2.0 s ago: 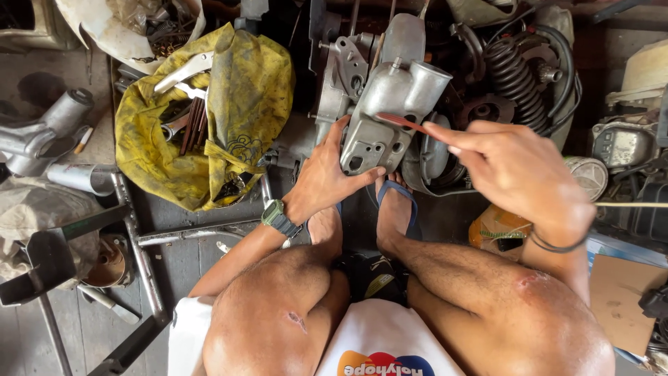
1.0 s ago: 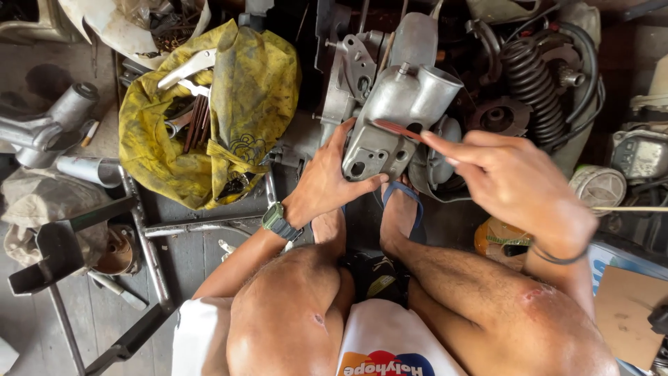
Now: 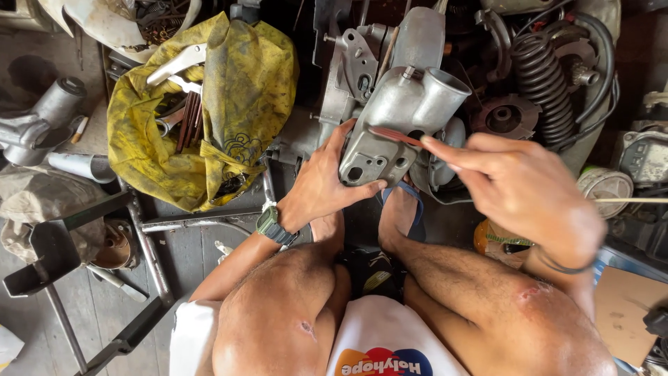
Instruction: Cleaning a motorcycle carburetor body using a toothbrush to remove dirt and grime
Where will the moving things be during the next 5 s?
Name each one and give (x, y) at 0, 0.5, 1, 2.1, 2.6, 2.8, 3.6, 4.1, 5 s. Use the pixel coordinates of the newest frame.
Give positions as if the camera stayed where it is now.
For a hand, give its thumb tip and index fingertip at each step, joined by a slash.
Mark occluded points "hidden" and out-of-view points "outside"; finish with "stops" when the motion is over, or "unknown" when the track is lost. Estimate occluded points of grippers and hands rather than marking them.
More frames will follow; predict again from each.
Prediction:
red toothbrush: (412, 141) (402, 138) (431, 145) (424, 142) (434, 145) (409, 136) (407, 133) (414, 147) (394, 160)
right hand: (467, 170)/(425, 142) (451, 171)/(416, 141) (473, 177)/(442, 146) (459, 172)/(437, 142) (470, 172)/(441, 141) (450, 167)/(421, 135) (449, 166)/(421, 134) (454, 176)/(421, 149) (438, 182)/(405, 156)

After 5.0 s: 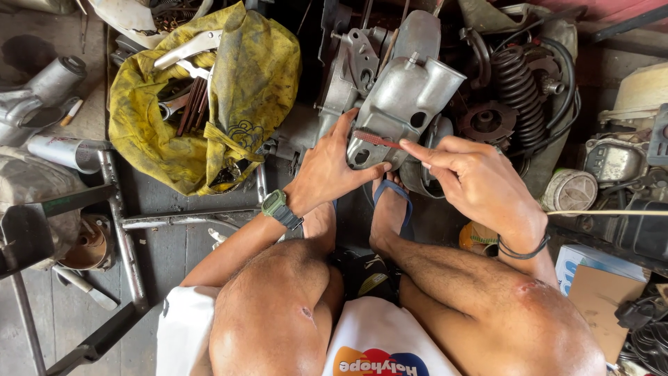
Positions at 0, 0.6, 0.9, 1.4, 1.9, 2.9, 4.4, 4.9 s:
red toothbrush: (396, 145) (404, 135) (404, 133) (403, 134) (403, 137) (397, 144) (402, 144) (410, 146)

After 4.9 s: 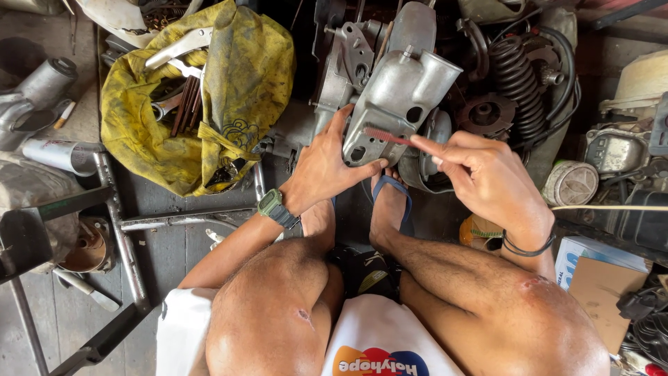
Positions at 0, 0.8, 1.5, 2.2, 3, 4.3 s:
red toothbrush: (407, 143) (421, 134) (410, 132) (398, 132) (398, 130) (387, 154)
right hand: (444, 162)/(416, 138) (453, 160)/(429, 133) (442, 158)/(419, 131) (439, 155)/(407, 129) (437, 150)/(406, 130) (430, 177)/(397, 150)

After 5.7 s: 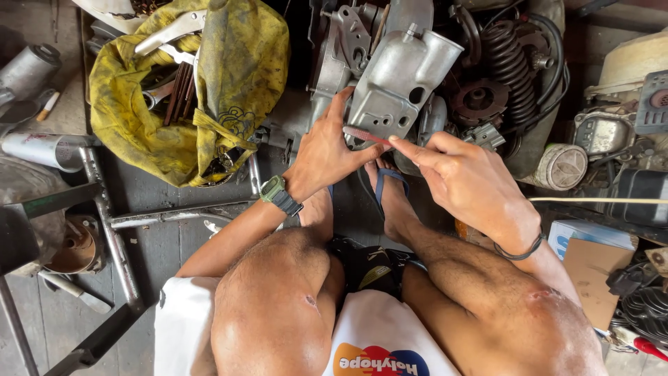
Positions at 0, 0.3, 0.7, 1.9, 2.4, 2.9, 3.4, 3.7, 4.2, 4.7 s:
red toothbrush: (385, 142) (395, 133) (401, 123) (414, 123) (417, 124) (407, 120) (409, 114) (404, 120) (398, 121) (401, 114)
right hand: (428, 164)/(396, 137) (435, 158)/(404, 129) (434, 153)/(406, 129) (445, 152)/(423, 125) (445, 154)/(423, 126) (437, 148)/(413, 120) (438, 144)/(416, 116) (436, 148)/(412, 120) (430, 139)/(401, 122) (429, 130)/(403, 114)

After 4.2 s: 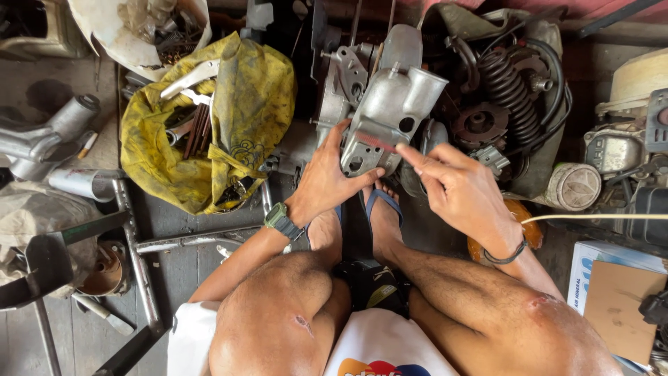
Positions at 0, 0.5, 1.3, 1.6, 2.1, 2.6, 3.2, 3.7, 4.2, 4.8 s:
red toothbrush: (392, 149) (394, 144) (387, 140) (389, 139) (386, 142) (390, 142) (395, 137) (400, 133) (396, 136) (397, 139)
left hand: (379, 171)/(348, 122) (378, 166)/(345, 117) (373, 167)/(343, 108) (375, 165)/(344, 108) (375, 166)/(343, 110) stops
right hand: (424, 165)/(395, 151) (421, 157)/(396, 144) (419, 154)/(393, 138) (420, 153)/(396, 136) (418, 156)/(394, 139) (420, 155)/(396, 138) stops

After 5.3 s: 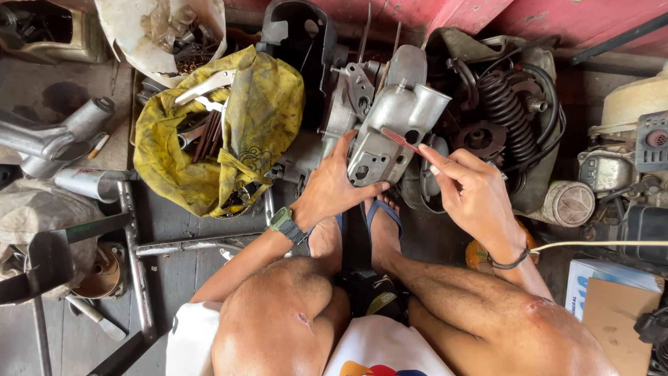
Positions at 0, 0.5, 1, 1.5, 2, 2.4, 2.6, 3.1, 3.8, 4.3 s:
red toothbrush: (413, 147) (417, 151) (443, 111) (421, 97) (422, 96) (419, 95) (427, 99) (430, 113) (425, 102) (430, 102)
right hand: (438, 170)/(416, 149) (441, 170)/(423, 147) (461, 172)/(449, 119) (442, 147)/(436, 102) (447, 146)/(438, 103) (440, 141)/(433, 98) (453, 149)/(442, 107) (458, 159)/(447, 117) (449, 147)/(440, 106) (452, 144)/(440, 108)

